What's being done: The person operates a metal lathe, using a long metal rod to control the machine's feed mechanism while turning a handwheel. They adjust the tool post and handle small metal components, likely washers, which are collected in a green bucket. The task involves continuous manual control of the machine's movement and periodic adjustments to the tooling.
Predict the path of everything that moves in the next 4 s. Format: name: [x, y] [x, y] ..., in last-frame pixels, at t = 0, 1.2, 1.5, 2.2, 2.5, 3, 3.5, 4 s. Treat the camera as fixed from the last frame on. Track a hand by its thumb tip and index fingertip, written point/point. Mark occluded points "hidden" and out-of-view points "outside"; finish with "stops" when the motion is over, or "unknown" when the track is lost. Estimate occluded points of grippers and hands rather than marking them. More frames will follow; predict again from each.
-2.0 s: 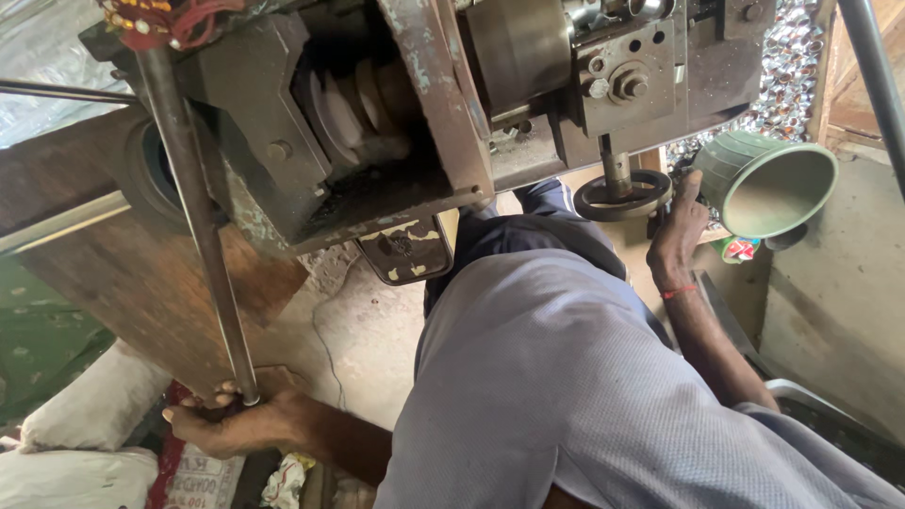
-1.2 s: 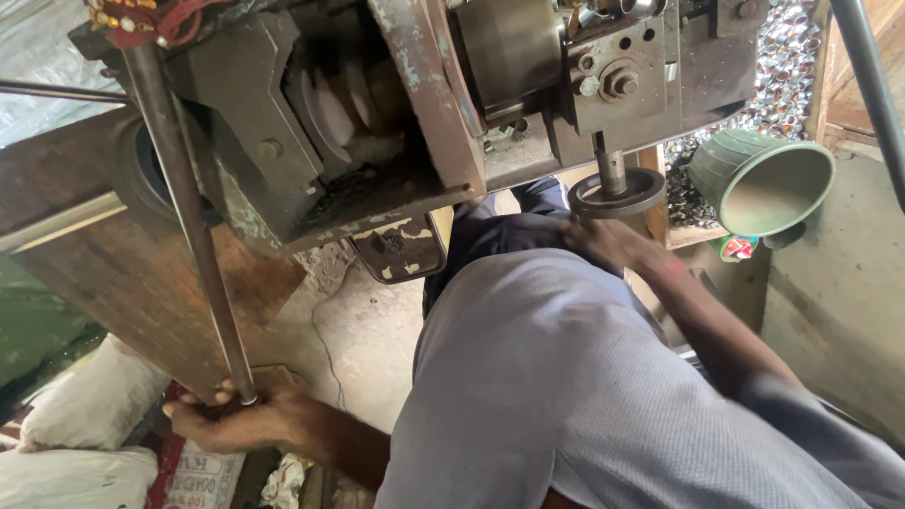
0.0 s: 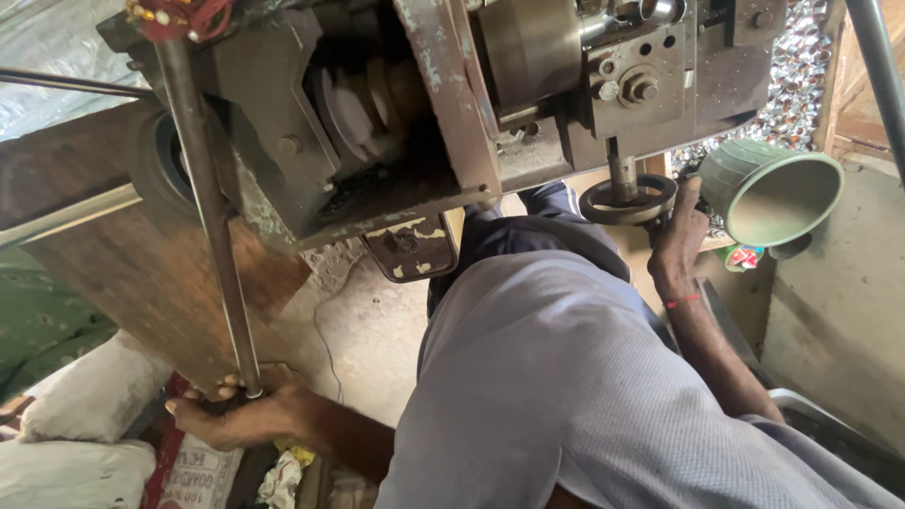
long steel lever with red thread: [212, 215] [233, 195] [235, 199] [243, 198] [243, 197] [267, 198] [225, 203] [208, 203]
black handwheel: [628, 199] [639, 170] [646, 165] [641, 171] [641, 172] [640, 182] [626, 182] [628, 187]
square steel tool post: [636, 82] [687, 22] [693, 0] [693, 7] [696, 7] [704, 27] [633, 61] [631, 69]
left hand: [173, 409]/[206, 403] [187, 399]/[219, 394] [180, 406]/[213, 402] [183, 404]/[213, 400] [187, 402]/[214, 399] [187, 377]/[213, 368] [235, 367]/[197, 391] [172, 397]/[192, 377]
right hand: [700, 181]/[654, 191] [635, 201]/[624, 192] [632, 193]/[624, 192] [635, 192]/[629, 192] [622, 187]/[619, 187] [645, 184]/[640, 184] [625, 196]/[620, 180] [653, 195]/[642, 184]

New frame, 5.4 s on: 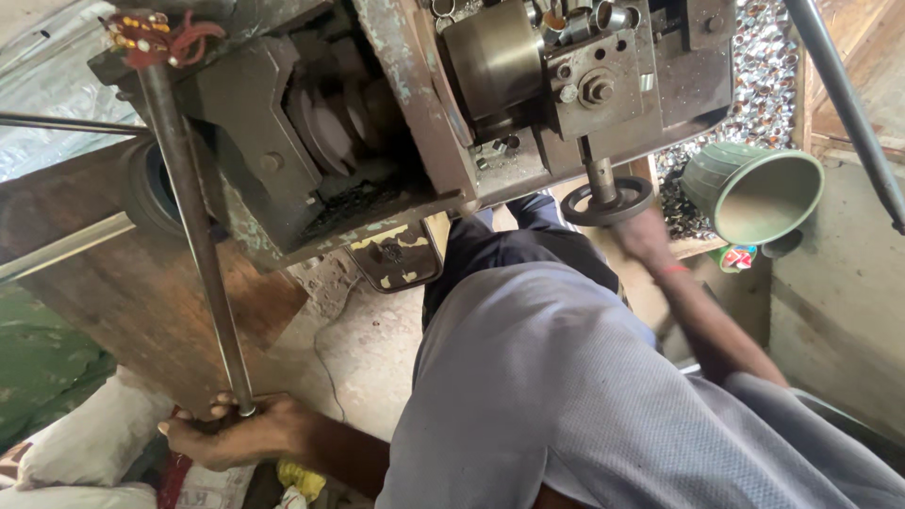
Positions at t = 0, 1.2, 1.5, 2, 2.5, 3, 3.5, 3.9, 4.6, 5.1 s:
right hand: [603, 211]/[608, 208] [601, 217]/[593, 238] [672, 182]/[632, 208] [588, 227]/[591, 249] [581, 255]/[589, 249] [581, 233]/[573, 229] [618, 205]/[602, 227] [673, 182]/[640, 224] [623, 213]/[620, 217] [605, 215]/[591, 209]

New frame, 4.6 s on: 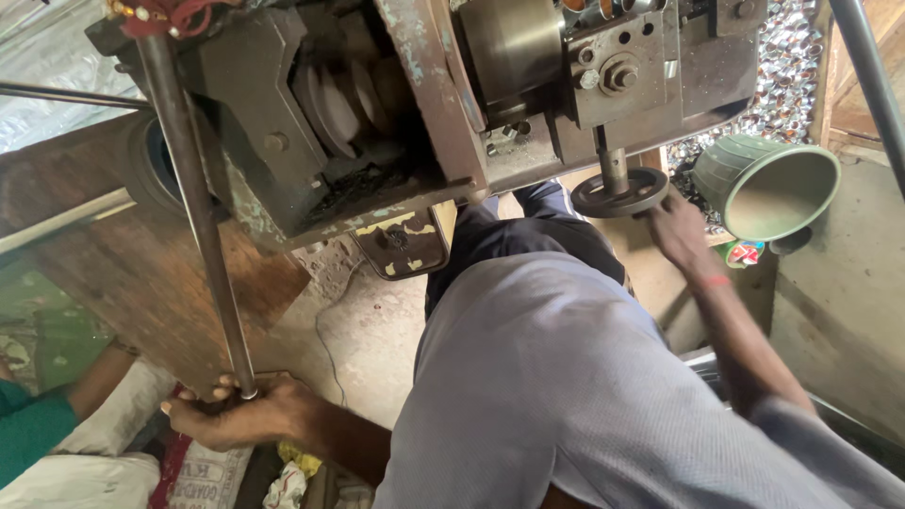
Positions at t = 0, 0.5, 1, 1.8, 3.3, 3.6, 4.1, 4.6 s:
right hand: [634, 202]/[631, 207] [615, 204]/[601, 198] [588, 209]/[591, 199] [690, 172]/[655, 211] [576, 224]/[577, 236] [679, 183]/[637, 190] [656, 194]/[634, 229] [624, 234]/[607, 246]

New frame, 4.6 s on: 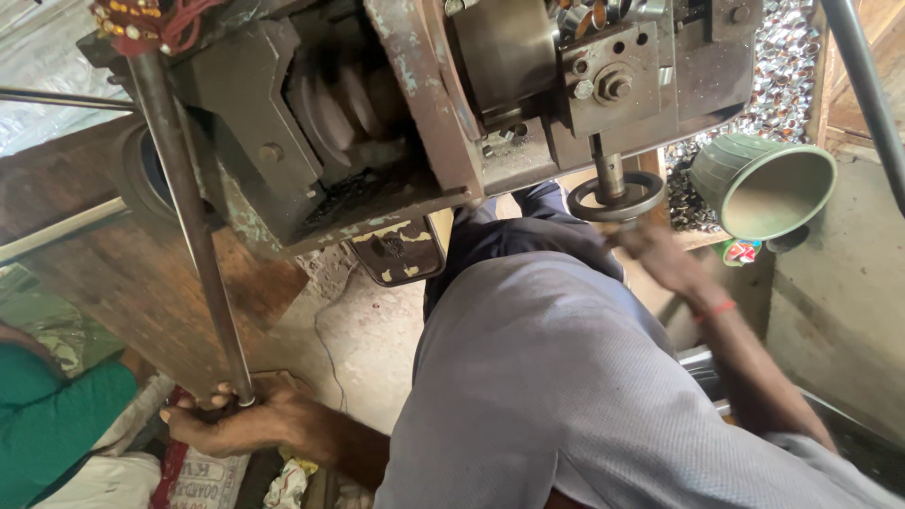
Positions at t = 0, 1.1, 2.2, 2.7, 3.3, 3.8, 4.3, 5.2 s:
right hand: [621, 234]/[605, 246] [654, 193]/[623, 213] [606, 247]/[594, 246] [580, 234]/[571, 234] [668, 187]/[631, 195] [692, 178]/[655, 215] [637, 204]/[634, 208] [618, 200]/[614, 192]

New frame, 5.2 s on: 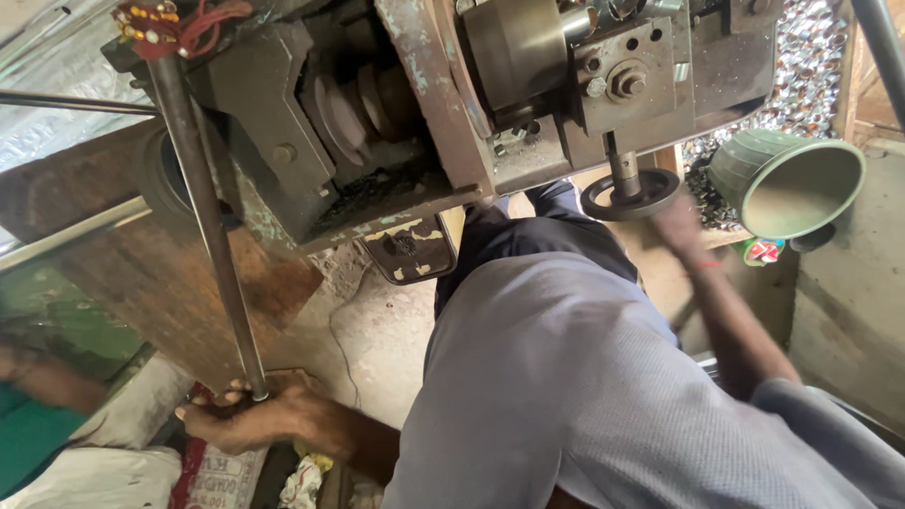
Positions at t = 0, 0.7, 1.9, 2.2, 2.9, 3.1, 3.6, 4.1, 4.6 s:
long steel lever with red thread: [212, 226] [215, 226] [215, 223] [216, 224] [215, 222] [214, 221] [204, 230] [233, 211] [276, 208]
square steel tool post: [626, 78] [626, 77] [629, 77] [631, 77] [631, 72] [630, 69] [621, 52] [640, 43] [619, 26]
left hand: [180, 409]/[201, 399] [182, 409]/[203, 396] [186, 411]/[210, 398] [181, 410]/[204, 399] [181, 406]/[202, 396] [183, 405]/[204, 391] [176, 421]/[191, 403] [211, 401]/[239, 386] [339, 356]/[341, 341]
right hand: [634, 198]/[630, 191] [707, 176]/[672, 222] [609, 209]/[600, 198] [650, 199]/[643, 193] [704, 177]/[663, 217] [710, 171]/[671, 213] [642, 189]/[641, 186] [670, 212]/[653, 217] [688, 186]/[710, 175]

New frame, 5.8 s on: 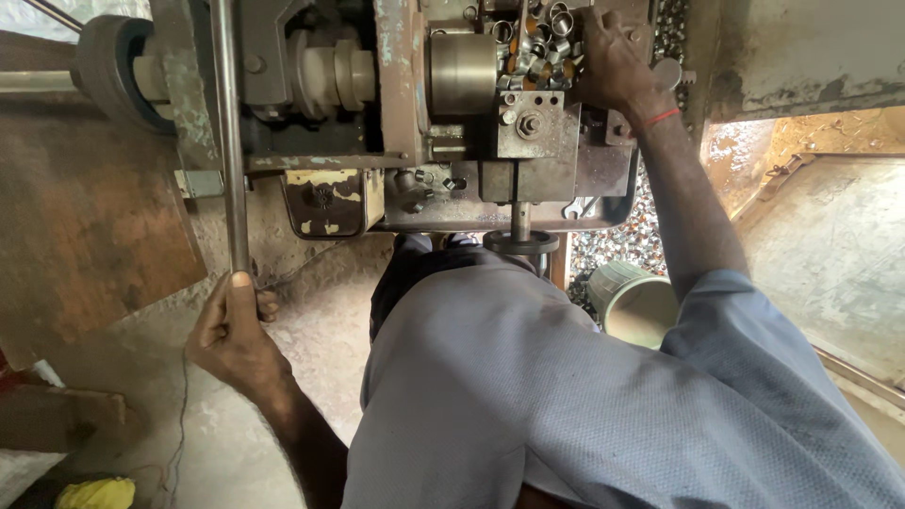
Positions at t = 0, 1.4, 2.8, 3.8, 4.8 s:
long steel lever with red thread: [231, 130] [228, 128] [233, 134] [228, 133] [214, 121]
left hand: [238, 279]/[238, 268] [234, 280]/[235, 274] [237, 281]/[236, 273] [236, 283]/[237, 280] [231, 292]/[230, 288]
right hand: [573, 86]/outside [532, 62]/[534, 15] [561, 48]/[545, 36] [527, 59]/[511, 50] [577, 38]/[575, 40]

